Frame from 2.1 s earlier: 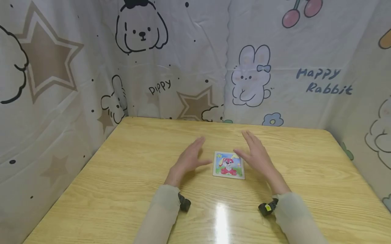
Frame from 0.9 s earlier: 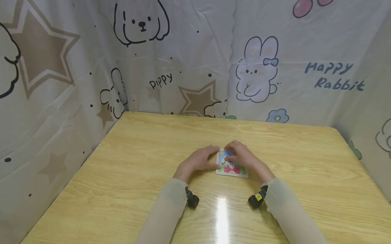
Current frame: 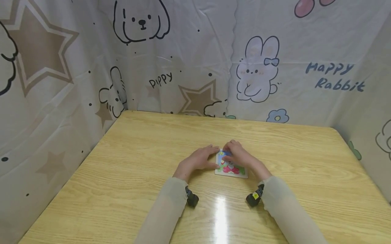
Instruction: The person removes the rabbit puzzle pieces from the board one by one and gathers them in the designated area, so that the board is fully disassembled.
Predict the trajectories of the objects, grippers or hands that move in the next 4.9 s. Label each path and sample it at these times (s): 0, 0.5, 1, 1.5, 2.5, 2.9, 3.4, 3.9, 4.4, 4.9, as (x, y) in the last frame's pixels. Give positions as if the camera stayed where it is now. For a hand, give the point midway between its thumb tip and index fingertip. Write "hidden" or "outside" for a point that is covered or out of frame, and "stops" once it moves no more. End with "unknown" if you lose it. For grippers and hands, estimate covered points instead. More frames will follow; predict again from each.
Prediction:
blue puzzle piece with yellow-green motif: (222, 154) (221, 154) (222, 153) (222, 153) (242, 155) (251, 156) (257, 157) stops
right hand: (222, 153) (222, 153) (222, 151) (223, 149) (244, 151) (252, 152) (257, 154) (256, 155) (253, 153) (237, 153)

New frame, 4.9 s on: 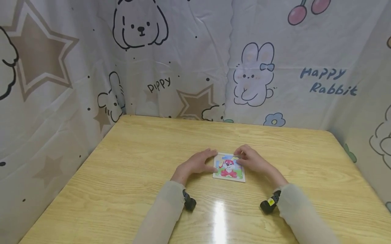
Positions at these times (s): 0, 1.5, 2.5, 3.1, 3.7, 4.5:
blue puzzle piece with red edge: (228, 158) (227, 158) (227, 158) (234, 158) (247, 159) (262, 161)
right hand: (235, 156) (223, 157) (227, 154) (234, 155) (248, 156) (262, 158)

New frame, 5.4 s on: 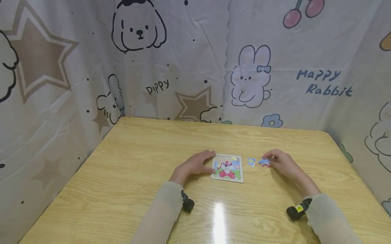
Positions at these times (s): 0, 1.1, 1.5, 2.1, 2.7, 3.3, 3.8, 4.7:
blue puzzle piece with pale yellow patch: (235, 160) (235, 160) (235, 160) (234, 161) (234, 160) (234, 160) (237, 160) (259, 161)
right hand: (264, 159) (246, 158) (235, 159) (231, 161) (232, 160) (232, 157) (236, 155) (259, 156)

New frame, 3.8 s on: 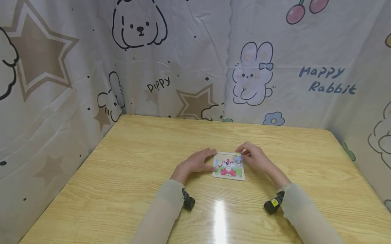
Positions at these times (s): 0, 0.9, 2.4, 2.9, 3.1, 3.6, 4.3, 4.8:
blue puzzle piece with pale yellow patch: (238, 158) (260, 160) (280, 162) stops
right hand: (237, 153) (260, 155) (279, 158) (277, 158) (273, 157) (247, 157) (223, 159) (219, 161)

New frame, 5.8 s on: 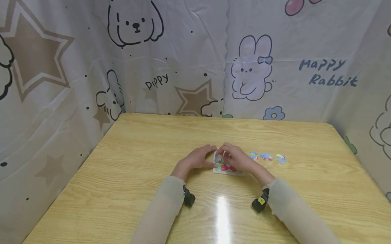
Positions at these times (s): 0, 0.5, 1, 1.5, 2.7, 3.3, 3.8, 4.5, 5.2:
blue puzzle piece with rabbit ear: (219, 159) (228, 160) (239, 161) (250, 163) (254, 166) hidden hidden hidden hidden
right hand: (219, 156) (228, 156) (239, 157) (249, 159) (253, 162) (236, 158) (227, 157) stops

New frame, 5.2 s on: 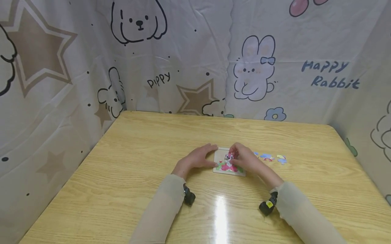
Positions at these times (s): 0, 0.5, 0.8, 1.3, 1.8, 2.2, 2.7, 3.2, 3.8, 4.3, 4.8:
puzzle piece with rabbit face: (229, 159) (229, 159) (229, 159) (229, 159) (229, 159) (229, 158) (230, 158) (233, 154) (248, 158) (262, 161) (270, 164)
right hand: (228, 156) (228, 156) (228, 156) (228, 155) (229, 154) (229, 154) (229, 154) (232, 149) (247, 152) (260, 156) (268, 159)

